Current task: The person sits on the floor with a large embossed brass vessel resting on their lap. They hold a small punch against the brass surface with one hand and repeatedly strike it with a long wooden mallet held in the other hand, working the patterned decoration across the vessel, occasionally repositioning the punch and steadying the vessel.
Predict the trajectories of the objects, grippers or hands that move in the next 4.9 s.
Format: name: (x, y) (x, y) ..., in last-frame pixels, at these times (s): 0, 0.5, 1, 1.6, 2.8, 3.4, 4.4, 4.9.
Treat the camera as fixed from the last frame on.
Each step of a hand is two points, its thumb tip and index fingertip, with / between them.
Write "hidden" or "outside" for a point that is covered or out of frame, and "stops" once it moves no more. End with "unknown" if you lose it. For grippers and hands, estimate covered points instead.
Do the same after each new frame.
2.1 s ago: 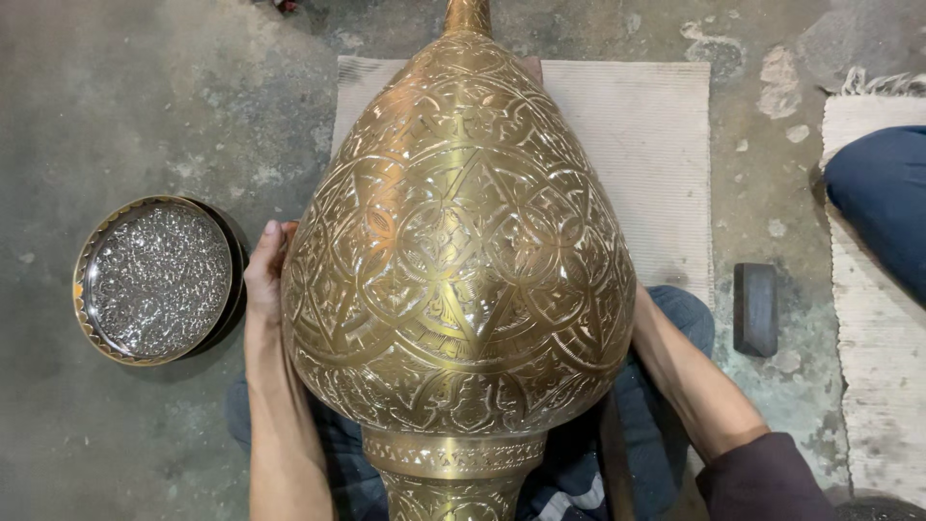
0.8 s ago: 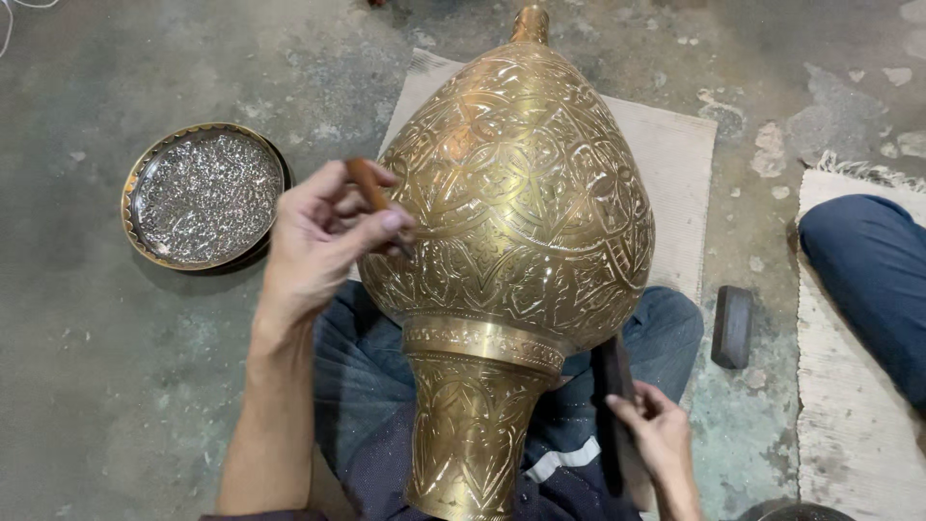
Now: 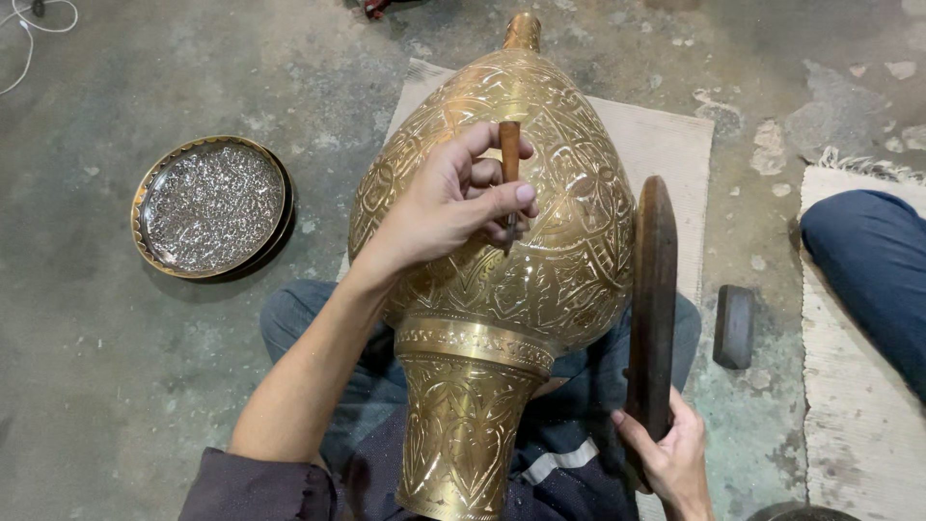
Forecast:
small orange-handled punch: (509, 177) (557, 211) (563, 222) (571, 225) (563, 206) (557, 206) (560, 210) (569, 209)
long dark wooden mallet: (653, 326) (640, 306) (744, 266) (822, 215) (662, 181) (667, 175) (815, 101) (691, 153)
left hand: (531, 197)/(535, 159) (555, 239)/(589, 174) (554, 250)/(600, 203) (557, 250)/(605, 207) (567, 234)/(584, 195) (561, 234)/(581, 174) (563, 234)/(580, 186) (572, 236)/(585, 188)
right hand: (622, 415)/(632, 378) (627, 403)/(644, 375) (671, 363)/(702, 348) (721, 332)/(748, 318) (779, 266)/(788, 224) (808, 259)/(815, 212) (845, 236)/(844, 209) (857, 232)/(859, 210)

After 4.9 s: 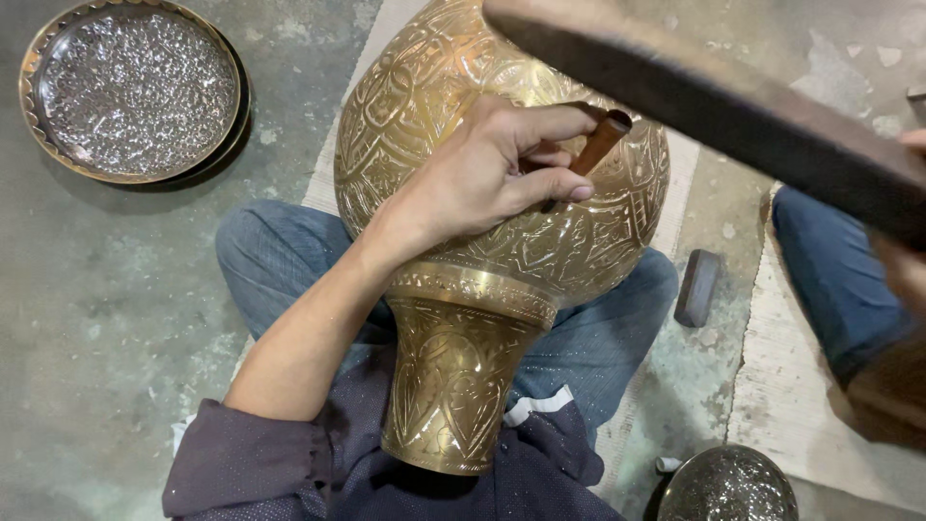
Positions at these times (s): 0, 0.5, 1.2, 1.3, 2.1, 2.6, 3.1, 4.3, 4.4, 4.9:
small orange-handled punch: (592, 155) (594, 158) (606, 170) (607, 168) (626, 194) (632, 210) (637, 229) (626, 232) (619, 217) (591, 201)
long dark wooden mallet: (723, 109) (763, 131) (806, 103) (812, 111) (891, 219) (780, 197) (742, 221) (701, 214) (792, 213) (924, 302)
left hand: (590, 185)/(615, 133) (592, 185)/(620, 131) (609, 196)/(632, 136) (608, 198)/(630, 139) (618, 226)/(649, 174) (618, 239)/(666, 192) (617, 257)/(674, 216) (601, 255)/(652, 221) (605, 243)/(649, 208) (581, 227)/(604, 187)
right hand: (835, 212)/(841, 191) (846, 198)/(846, 186) (861, 220)/(863, 211) (861, 229)/(866, 218) (808, 302)/(831, 278) (780, 321)/(818, 295) (734, 322)/(784, 304) (710, 339)/(753, 318) (726, 330)/(766, 332) (823, 312)/(845, 309)

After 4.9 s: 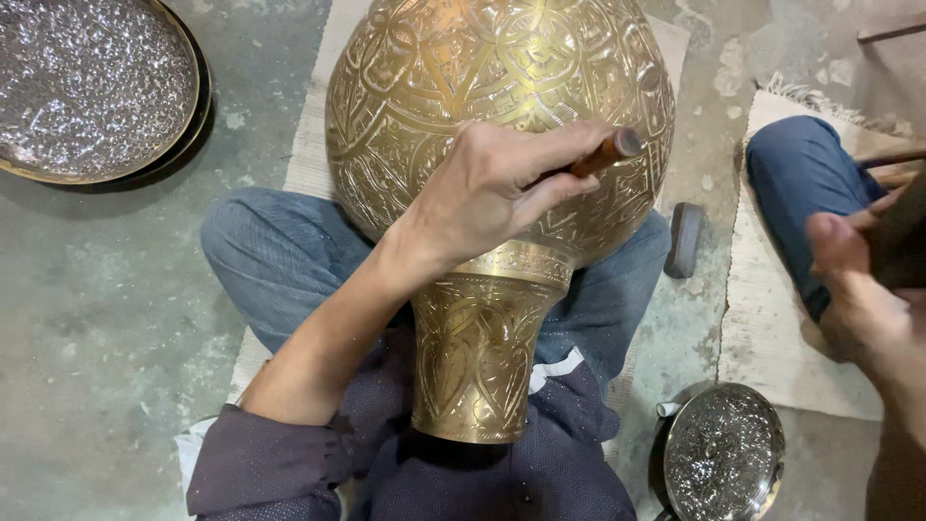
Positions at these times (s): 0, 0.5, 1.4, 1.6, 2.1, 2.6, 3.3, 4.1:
small orange-handled punch: (596, 161) (591, 168) (610, 171) (611, 171) (605, 174) (610, 174) (614, 176) (607, 194)
long dark wooden mallet: (903, 232) (907, 247) (885, 248) (768, 136) (681, 146) (866, 279) (764, 171) (864, 283)
left hand: (587, 189)/(610, 145) (588, 193)/(622, 148) (605, 189)/(644, 150) (593, 191)/(629, 159) (597, 196)/(615, 167) (596, 191)/(640, 151) (589, 198)/(617, 167) (590, 210)/(636, 177)
right hand: (811, 250)/(830, 246) (822, 246)/(803, 256) (784, 232)/(805, 235) (753, 245)/(784, 233) (759, 262)/(787, 260) (810, 251)/(819, 256) (729, 265)/(767, 257) (753, 276)/(792, 285)

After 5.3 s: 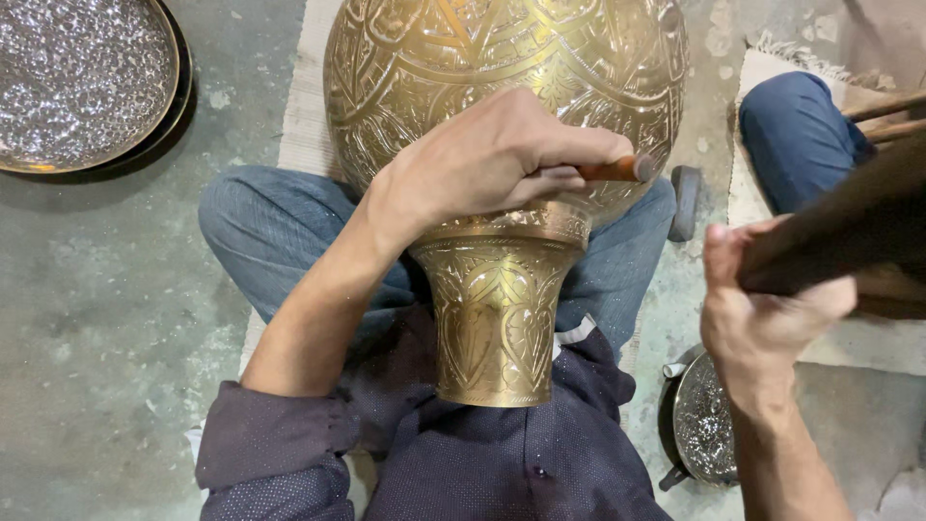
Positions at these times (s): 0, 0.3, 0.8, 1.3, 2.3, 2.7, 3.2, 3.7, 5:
small orange-handled punch: (603, 171) (600, 173) (390, 103) (439, 97) (550, 126) (581, 150) (601, 138) (601, 134) (573, 144)
long dark wooden mallet: (854, 217) (755, 154) (734, 131) (674, 188) (627, 167) (647, 155) (771, 100) (881, 92) (609, 96)
left hand: (597, 191)/(638, 165) (581, 188)/(628, 166) (429, 109)/(425, 102) (464, 121)/(447, 78) (550, 152)/(583, 87) (571, 158)/(618, 134) (591, 162)/(626, 123) (586, 162)/(624, 101) (575, 158)/(597, 121)
right hand: (721, 235)/(760, 246) (710, 239)/(738, 239) (666, 258)/(690, 252) (602, 274)/(608, 261) (631, 276)/(653, 252) (739, 240)/(764, 236) (752, 234)/(769, 220) (778, 205)/(798, 202) (781, 187)/(795, 178)

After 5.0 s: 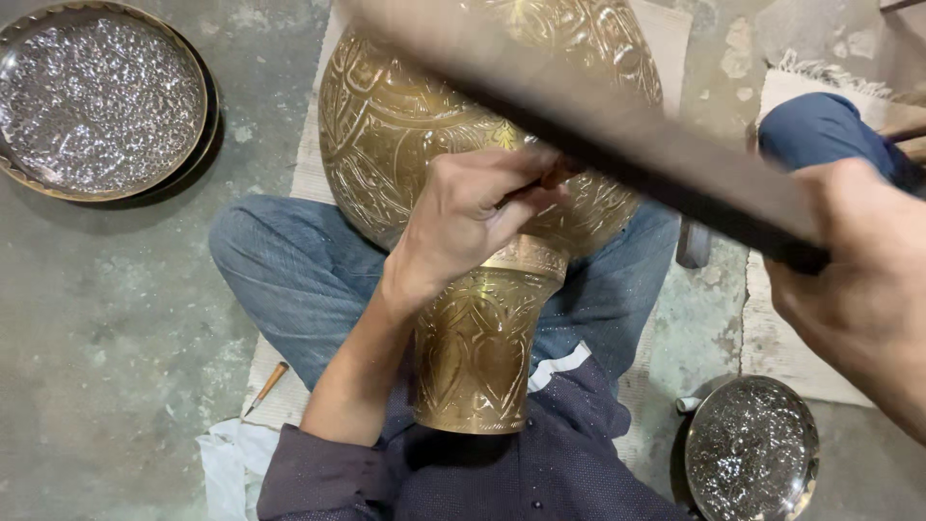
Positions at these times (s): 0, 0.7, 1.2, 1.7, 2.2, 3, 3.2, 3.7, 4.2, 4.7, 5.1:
small orange-handled punch: (553, 177) (538, 187) hidden hidden hidden hidden (388, 188) (548, 167) (563, 169) (586, 178) (604, 182)
long dark wooden mallet: (600, 127) (598, 151) (499, 139) (459, 142) (529, 205) (515, 225) (551, 202) (786, 164) (797, 131) (629, 153) (840, 160)
left hand: (557, 189)/(574, 155) (543, 197)/(552, 178) (530, 205)/(531, 186) (509, 214)/(513, 200) (497, 224)/(496, 206) (477, 243)/(483, 224) (431, 181)/(422, 178) (558, 189)/(569, 132) (559, 188)/(587, 140) (583, 198)/(615, 163) (599, 208)/(629, 173)
right hand: (778, 218)/(794, 209) (766, 239)/(786, 199) (738, 242)/(753, 200) (733, 255)/(745, 205) (721, 258)/(726, 222) (708, 256)/(720, 242) (708, 279)/(729, 257) (660, 289)/(675, 273) (699, 269)/(721, 258) (718, 267)/(747, 243) (709, 256)/(737, 259)

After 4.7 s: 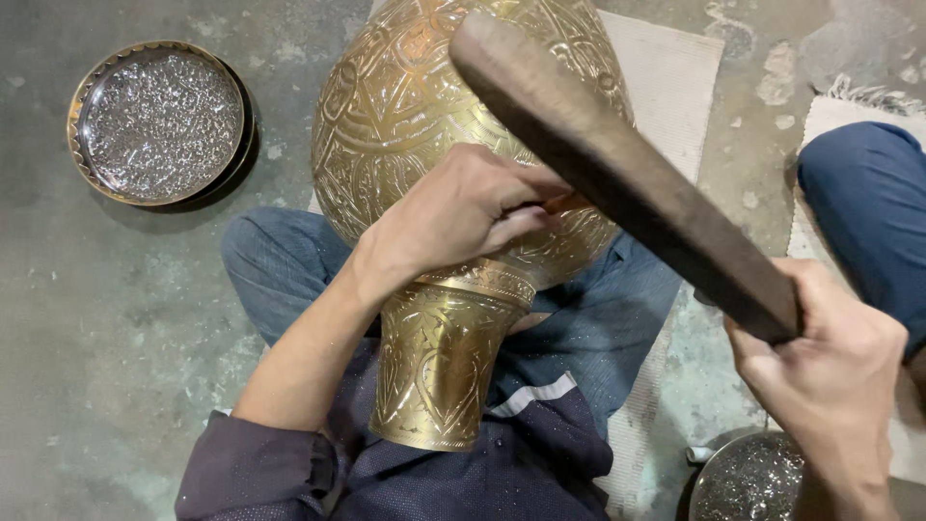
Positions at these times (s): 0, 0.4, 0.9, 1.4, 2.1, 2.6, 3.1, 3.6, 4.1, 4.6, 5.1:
small orange-handled punch: (561, 204) (576, 209) (587, 228) (599, 238) (601, 246) (606, 254) (601, 261) (594, 266) (589, 270) (578, 280) (441, 141)
long dark wooden mallet: (629, 181) (854, 196) (687, 184) (773, 225) (729, 208) (854, 354) (851, 321) (691, 218) (812, 270) (791, 235) (758, 225)
left hand: (559, 224)/(589, 190) (571, 235)/(601, 201) (576, 253)/(612, 223) (581, 262)/(622, 233) (586, 265)/(634, 237) (585, 274)/(639, 251) (577, 275)/(626, 259) (577, 284)/(630, 263) (575, 268)/(618, 269) (556, 276)/(597, 273) (464, 167)/(455, 121)
right hand: (722, 306)/(754, 282) (707, 293)/(740, 298) (697, 314)/(731, 314) (676, 340)/(706, 347) (676, 355)/(704, 361) (678, 354)/(711, 364) (682, 357)/(716, 364) (674, 362)/(710, 377) (671, 355)/(699, 369) (668, 357)/(698, 358) (638, 352)/(655, 339)

